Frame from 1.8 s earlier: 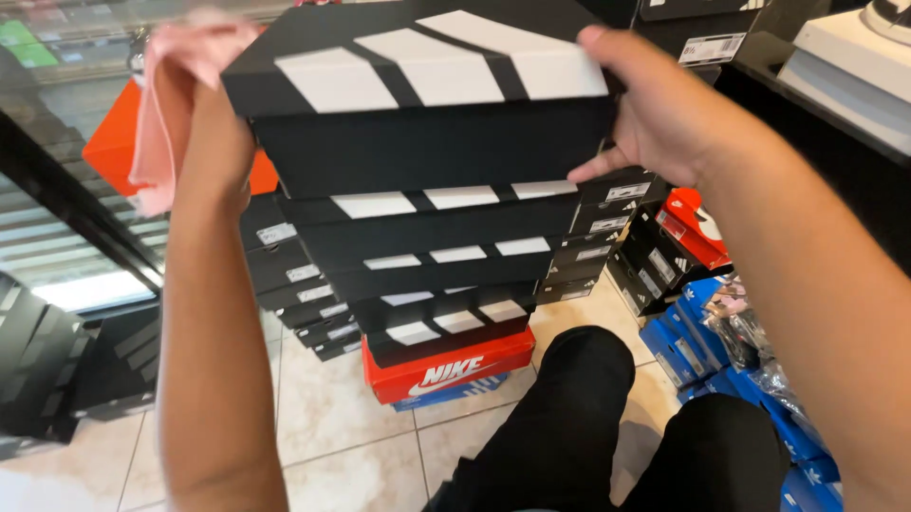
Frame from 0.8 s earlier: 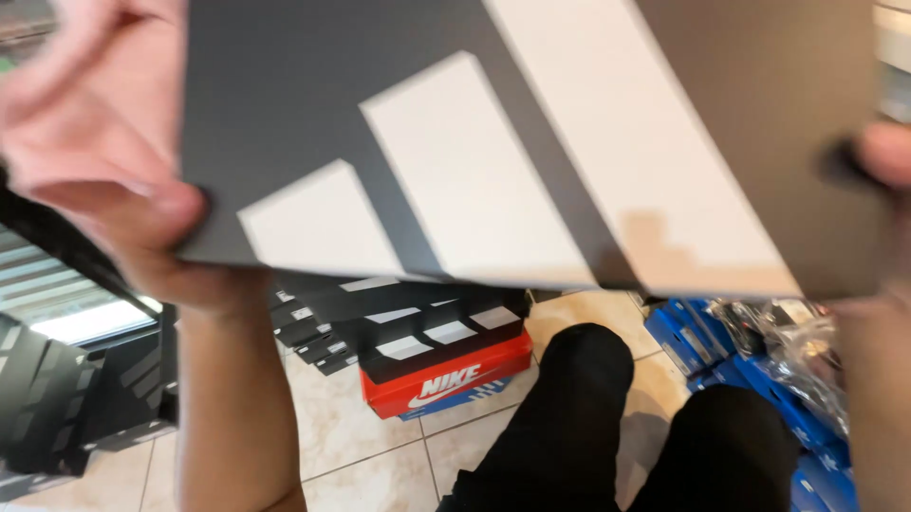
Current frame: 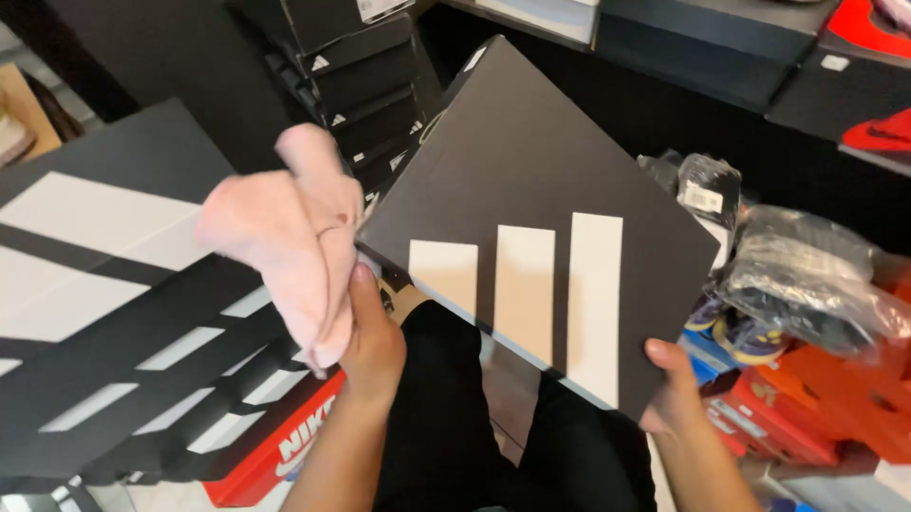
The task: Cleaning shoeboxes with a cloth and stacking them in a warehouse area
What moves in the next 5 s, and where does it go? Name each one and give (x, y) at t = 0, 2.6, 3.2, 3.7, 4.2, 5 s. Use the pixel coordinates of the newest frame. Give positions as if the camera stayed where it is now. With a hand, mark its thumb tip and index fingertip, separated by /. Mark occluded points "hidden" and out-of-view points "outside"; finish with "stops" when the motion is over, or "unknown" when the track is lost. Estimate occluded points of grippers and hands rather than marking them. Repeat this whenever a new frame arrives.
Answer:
pink cloth: (292, 242) hidden (365, 295) (376, 308) (373, 322) (381, 296)
black Adidas shoebox: (538, 235) (241, 123) (297, 200) (315, 214) (331, 245) (324, 250)
right hand: (656, 351)/(629, 316) (281, 159)/(315, 176) (317, 230)/(359, 240) (324, 258)/(362, 260) (335, 282)/(361, 296) (377, 310)/(372, 310)

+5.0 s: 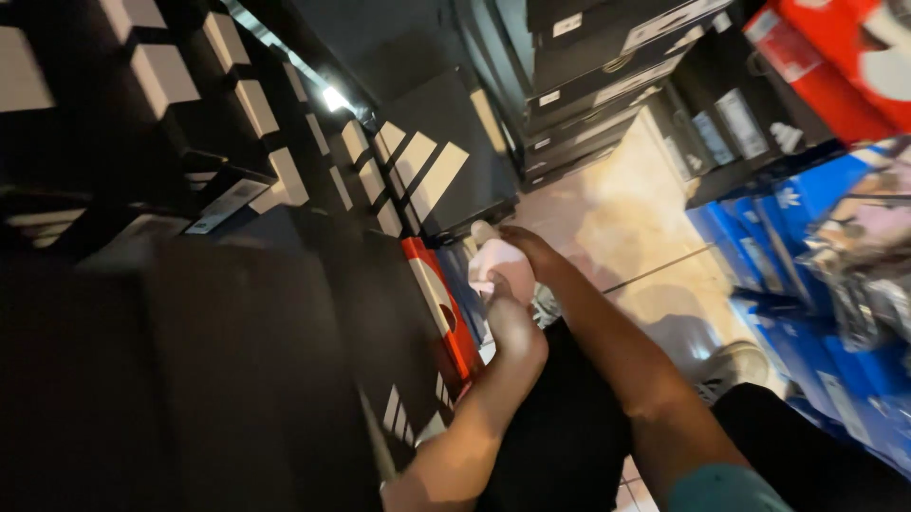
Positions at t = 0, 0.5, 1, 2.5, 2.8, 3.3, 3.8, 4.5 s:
pink cloth: (498, 270) outside outside hidden outside (255, 14) (329, 6) (306, 33)
black Adidas shoebox: (78, 398) (78, 398) outside hidden hidden outside outside (464, 37)
left hand: (485, 262)/(485, 278) outside outside unknown
right hand: (487, 250)/(481, 242) (660, 284)/(661, 194) unknown

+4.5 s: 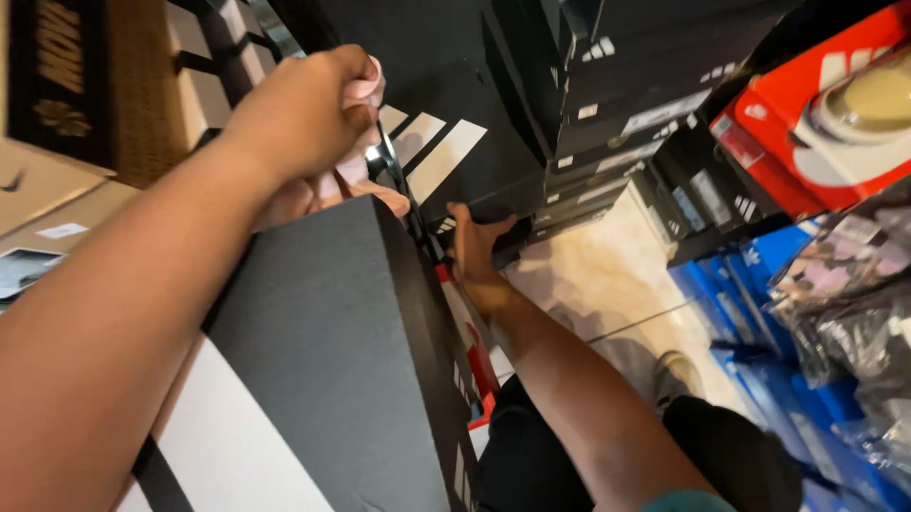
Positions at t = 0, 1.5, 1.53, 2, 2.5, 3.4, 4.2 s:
pink cloth: (349, 164) (418, 136) (427, 145) outside outside (356, 232) (409, 167)
black Adidas shoebox: (455, 149) (467, 234) (467, 234) hidden hidden hidden hidden
black Adidas shoebox: (306, 370) (306, 370) (306, 370) (278, 390) (408, 471) (484, 204) (425, 66)
left hand: (352, 112)/(363, 87) (445, 113)/(462, 99) (451, 128)/(471, 100) outside outside (413, 213)/(437, 140) (385, 140)/(377, 106)
right hand: (457, 204)/(510, 217) (526, 277)/(524, 245) (528, 289)/(519, 252) (428, 430)/(464, 302) outside/(618, 474) (539, 378)/(538, 308) (458, 147)/(507, 171)

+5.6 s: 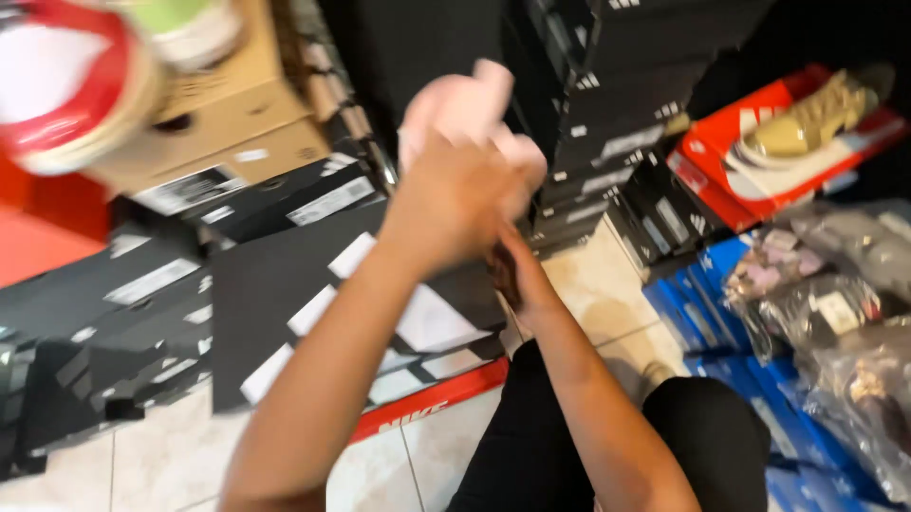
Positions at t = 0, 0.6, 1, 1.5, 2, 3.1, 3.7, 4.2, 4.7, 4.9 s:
pink cloth: (467, 117) (280, 425) (328, 413) (428, 410) (471, 276) (457, 193) (267, 388) (255, 439) outside (232, 499)
black Adidas shoebox: (356, 306) (406, 333) (446, 336) (551, 379) (543, 251) (471, 143) stops
black Adidas shoebox: (413, 377) (413, 377) (413, 377) (413, 377) (413, 377) (413, 377) (384, 361) (402, 374) (409, 401) (418, 389)
left hand: (498, 206)/(516, 168) (232, 388)/(257, 383) (276, 358)/(295, 343) (406, 352)/(412, 333) (432, 239)/(417, 212) (452, 199)/(461, 184) (247, 396)/(271, 386) (264, 429)/(285, 415) (230, 500)/(258, 480) (229, 487)/(259, 472)
right hand: (496, 223)/(498, 213) (502, 351)/(509, 320) (585, 367)/(582, 340) (710, 446)/(660, 432) (610, 308)/(598, 308) (474, 257)/(472, 251) (452, 360)/(472, 349) (474, 366)/(481, 363) (500, 366)/(500, 372) (532, 375)/(523, 385)

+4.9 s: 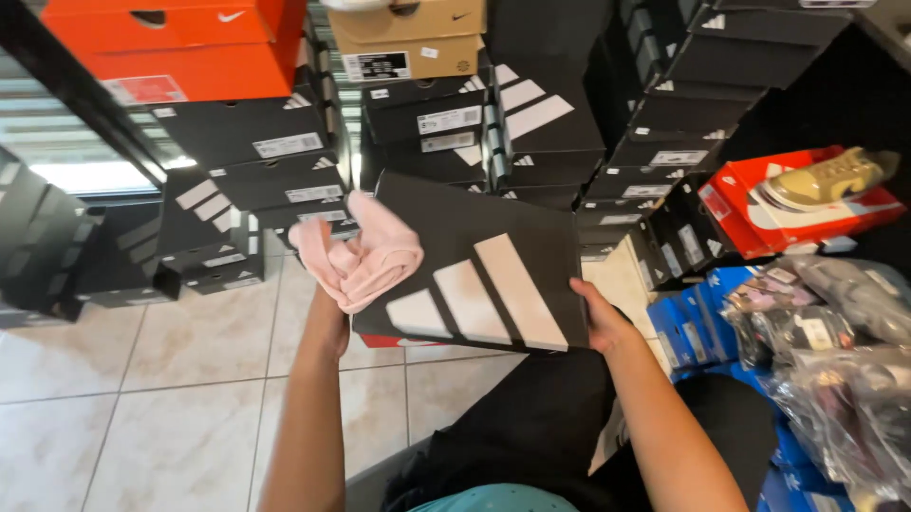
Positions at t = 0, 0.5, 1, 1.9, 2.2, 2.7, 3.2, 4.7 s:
pink cloth: (362, 256) (542, 76) (556, 146) (523, 93) (514, 138) (407, 298) (406, 291) (471, 46)
black Adidas shoebox: (473, 270) (589, 196) (582, 104) (563, 57) (560, 134) (560, 134) (560, 134) hidden
red Nike shoebox: (391, 341) (391, 341) (391, 341) (391, 341) (391, 341) (450, 260) (448, 266) (601, 127)
left hand: (366, 242)/(380, 248) (484, 69)/(504, 72) (541, 143)/(532, 134) (528, 116)/(513, 88) (493, 153)/(485, 134) (380, 265)/(363, 252) (385, 262)/(372, 261) (410, 8)/(413, 1)
right hand: (571, 273)/(556, 291) (671, 254)/(645, 252) (619, 166)/(591, 173) (575, 96)/(589, 135) (547, 184)/(551, 183) (501, 267)/(513, 276) (510, 255)/(517, 276) (722, 251)/(688, 241)

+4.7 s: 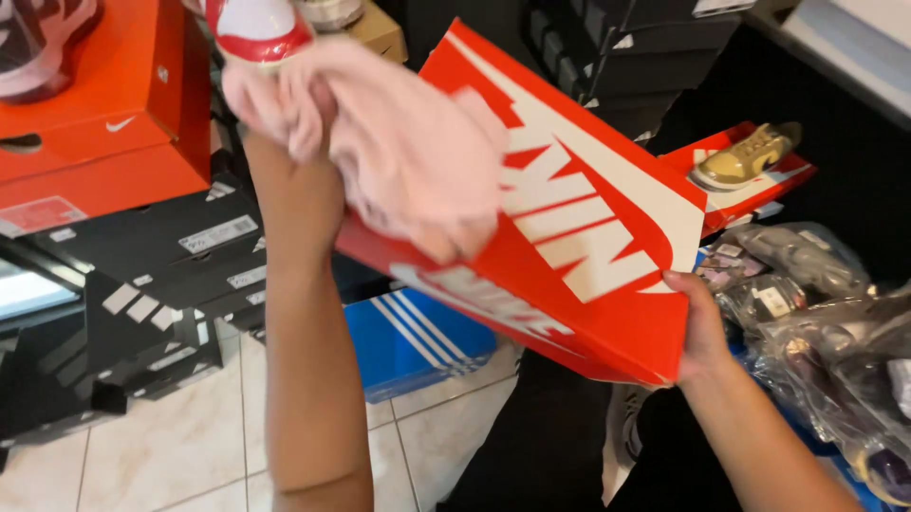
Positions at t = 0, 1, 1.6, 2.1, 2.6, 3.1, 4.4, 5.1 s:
pink cloth: (391, 142) (487, 93) (465, 69) (480, 159) (461, 192) (461, 191) outside (531, 256)
red Nike shoebox: (541, 228) (530, 98) (503, 59) (492, 65) stops
red and white sneaker: (259, 26) (259, 26) (259, 26) (259, 26) (245, 9) outside (481, 94) (582, 35)
left hand: (320, 118)/(323, 107) (485, 115)/(460, 91) (458, 102)/(450, 79) (445, 187)/(433, 139) (338, 67)/(238, 7) (323, 67)/(305, 31) (464, 291)/(429, 263) (556, 200)/(536, 181)
right hand: (670, 281)/(636, 272) (552, 114)/(531, 142) (520, 90)/(504, 119) (495, 157)/(491, 147) (473, 189)/(466, 179) (470, 187)/(463, 181) outside (556, 180)/(538, 176)

